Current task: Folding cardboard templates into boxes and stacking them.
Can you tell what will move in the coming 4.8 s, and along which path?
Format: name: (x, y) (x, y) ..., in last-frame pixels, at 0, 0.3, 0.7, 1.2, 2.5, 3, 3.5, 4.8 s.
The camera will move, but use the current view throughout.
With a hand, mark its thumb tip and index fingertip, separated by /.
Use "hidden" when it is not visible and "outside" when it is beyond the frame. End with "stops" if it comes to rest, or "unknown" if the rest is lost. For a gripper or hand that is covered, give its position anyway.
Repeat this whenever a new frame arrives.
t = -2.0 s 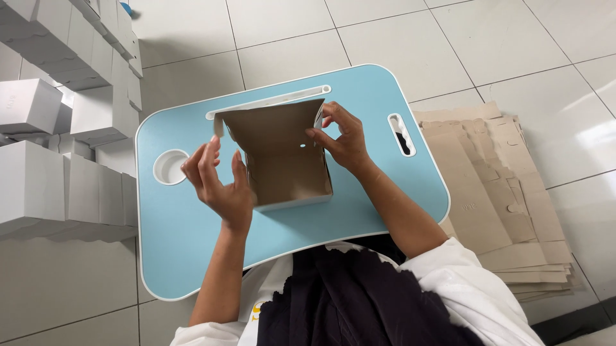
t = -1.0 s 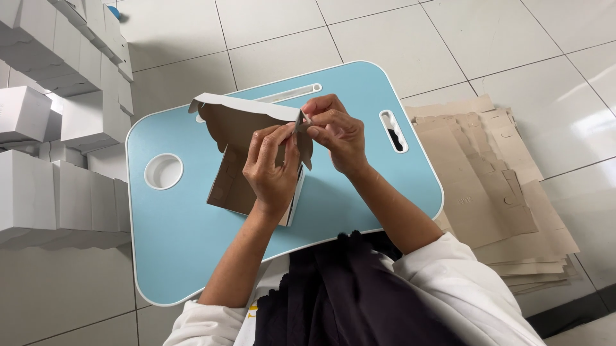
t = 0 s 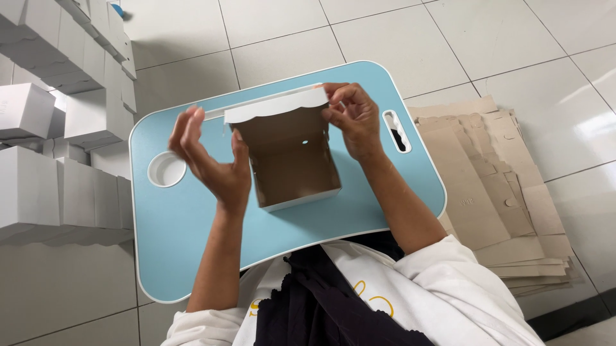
white cardboard box: (287, 149) (296, 146) (316, 145) (318, 142) (325, 142) (321, 149) (286, 144) (287, 164)
left hand: (235, 127)/(204, 109) (259, 132)/(237, 118) (290, 151)/(278, 145) (277, 145)/(278, 152) (288, 162)/(282, 167) (307, 173)/(284, 179) (228, 126)/(228, 136) (214, 176)/(216, 148)
right hand: (321, 111)/(333, 105) (334, 95)/(348, 106) (273, 173)/(291, 148) (298, 145)/(297, 150) (301, 159)/(303, 156) (296, 171)/(291, 161) (318, 129)/(326, 89) (337, 139)/(321, 121)

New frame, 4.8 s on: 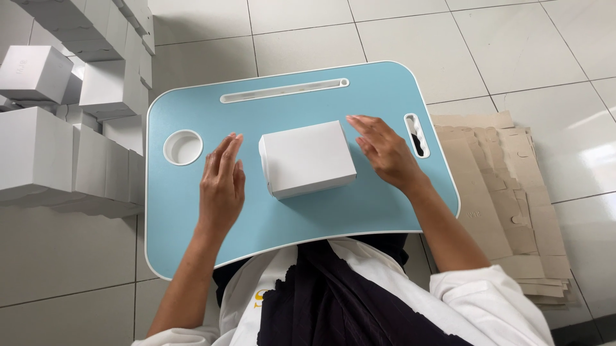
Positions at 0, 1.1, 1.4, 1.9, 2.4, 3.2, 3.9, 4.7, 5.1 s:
white cardboard box: (307, 159) (198, 155) outside outside outside (88, 156) stops
flat cardboard box template: (478, 202) (478, 202) (478, 202) (478, 202) (478, 202) (478, 202) (478, 202) (371, 115) (367, 87)
left hand: (235, 163)/(241, 136) (171, 175)/(140, 166) outside outside outside (287, 176)/(284, 150) (253, 164)/(237, 135) (246, 157)/(231, 132) (265, 158)/(256, 133)
right hand: (359, 139)/(346, 120) (284, 171)/(273, 144) (283, 181)/(271, 152) (281, 183)/(269, 161) (281, 183)/(269, 163) (292, 169)/(282, 150) (385, 133)/(390, 126) (381, 126)/(382, 133) (350, 117)/(348, 123)

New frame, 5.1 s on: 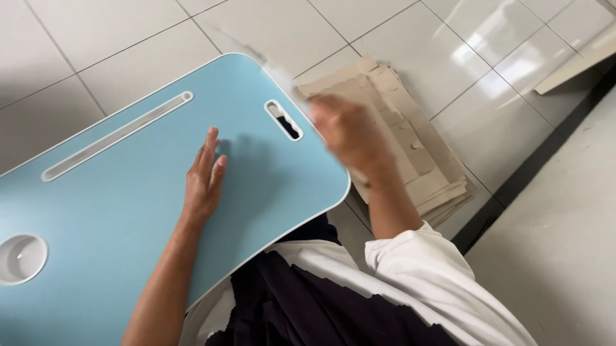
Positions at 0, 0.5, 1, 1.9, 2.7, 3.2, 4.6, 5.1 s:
flat cardboard box template: (294, 96) (305, 141) (299, 132) (262, 173) (261, 160) (262, 160) (266, 182) (173, 207)
left hand: (224, 159)/(213, 131) (251, 153)/(253, 122) (288, 232)/(291, 184) (271, 214)/(273, 182) (309, 243)/(291, 197) (302, 243)/(282, 195) (237, 254)/(244, 229) (228, 153)/(198, 121)
right hand: (311, 110)/(311, 116) (273, 209)/(263, 176) (330, 229)/(320, 183) (347, 187)/(343, 164) (302, 229)/(304, 191) (301, 233)/(308, 185) (358, 224)/(346, 213) (335, 117)/(341, 88)

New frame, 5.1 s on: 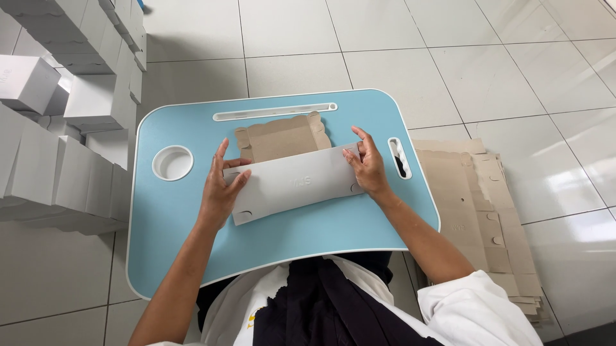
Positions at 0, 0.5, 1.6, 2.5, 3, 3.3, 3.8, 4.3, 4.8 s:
left hand: (249, 172)/(226, 141) (259, 192)/(225, 147) (308, 194)/(301, 164) (291, 177)/(285, 149) (283, 160)/(274, 135) (286, 157)/(273, 134) (294, 159)/(292, 137) (271, 154)/(265, 132) (291, 162)/(283, 140)
right hand: (346, 151)/(354, 127) (340, 155)/(351, 130) (292, 134)/(285, 117) (283, 133)/(293, 136) (270, 146)/(277, 135) (285, 141)/(287, 131) (296, 142)/(299, 128) (290, 141)/(299, 127) (284, 147)/(285, 131)

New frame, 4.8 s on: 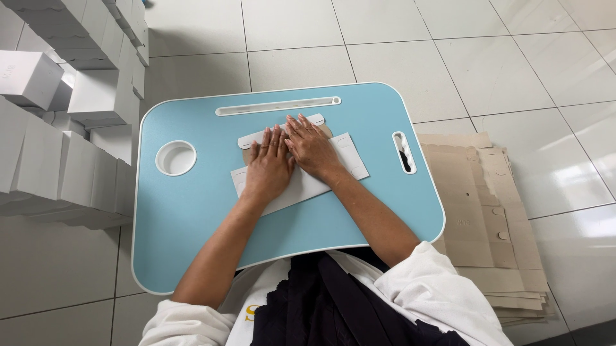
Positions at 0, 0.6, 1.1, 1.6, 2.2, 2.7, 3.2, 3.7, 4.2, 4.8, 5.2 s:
left hand: (293, 157)/(284, 134) (294, 158)/(284, 134) (283, 151)/(275, 129) (283, 151)/(274, 130) (280, 150)/(275, 128) (257, 144)/(251, 123) (278, 149)/(272, 127) (278, 148)/(272, 126) (265, 146)/(259, 123) (271, 145)/(257, 122) (281, 153)/(274, 128)
right hand: (286, 141)/(286, 125) (287, 142)/(287, 125) (298, 134)/(299, 118) (282, 148)/(277, 131) (300, 135)/(301, 118) (296, 136)/(297, 120) (281, 146)/(275, 129) (283, 141)/(278, 126) (273, 153)/(274, 133) (307, 132)/(305, 116) (320, 148)/(315, 132)

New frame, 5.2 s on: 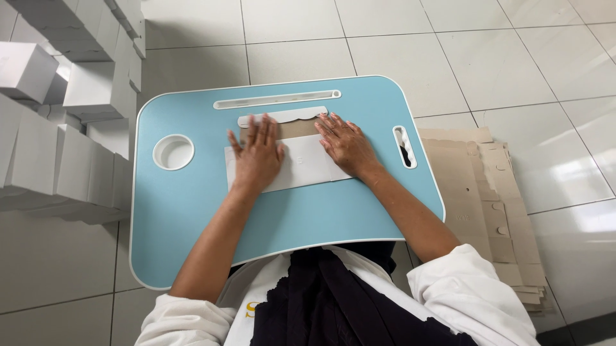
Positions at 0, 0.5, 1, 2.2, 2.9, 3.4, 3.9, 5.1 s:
flat cardboard box template: (288, 149) (288, 148) (288, 152) (301, 164) (301, 162) (302, 162) (299, 163) (277, 158)
left hand: (281, 146)/(274, 121) (290, 170)/(290, 144) (260, 172)/(251, 142) (276, 237)/(267, 225) (270, 234)/(263, 194) (270, 237)/(264, 201) (261, 226)/(264, 198) (296, 224)/(313, 198)
right hand: (321, 141)/(315, 125) (322, 140)/(317, 124) (316, 144)/(319, 135) (331, 227)/(325, 214) (347, 208)/(348, 183) (343, 216)/(347, 187) (349, 202)/(344, 183) (335, 217)/(336, 190)

